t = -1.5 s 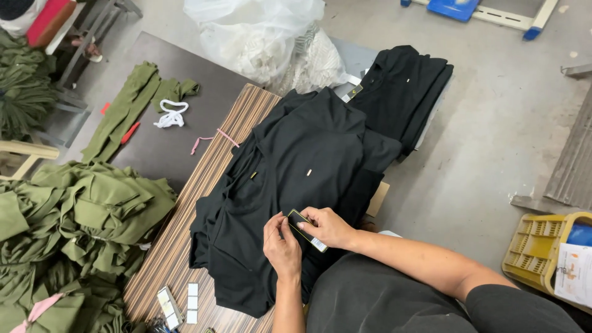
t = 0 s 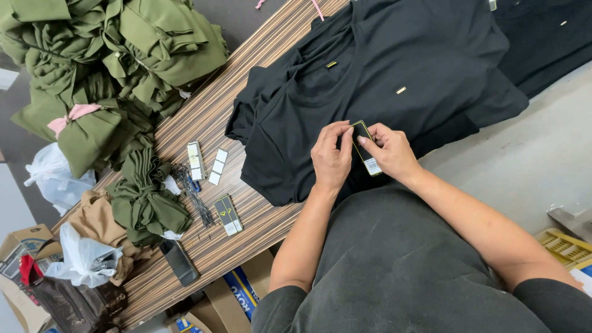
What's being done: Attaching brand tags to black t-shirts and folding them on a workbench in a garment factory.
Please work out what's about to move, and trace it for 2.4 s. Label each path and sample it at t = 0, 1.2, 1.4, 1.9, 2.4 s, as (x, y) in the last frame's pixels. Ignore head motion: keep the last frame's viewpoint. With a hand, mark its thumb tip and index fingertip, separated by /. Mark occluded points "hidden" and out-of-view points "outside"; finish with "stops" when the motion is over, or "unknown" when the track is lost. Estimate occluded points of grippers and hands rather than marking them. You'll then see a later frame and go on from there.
black brand hang tag with white barcode label: (366, 149) (378, 140) (376, 138) (375, 139) (375, 142)
left hand: (350, 128)/(350, 126) (358, 122)/(357, 119) (356, 123)/(356, 120) (355, 122)/(346, 115) (358, 123)/(357, 120)
right hand: (363, 141)/(363, 142) (364, 128)/(362, 127) (363, 131)/(357, 121) (362, 125)/(362, 123) (360, 130)/(360, 124)

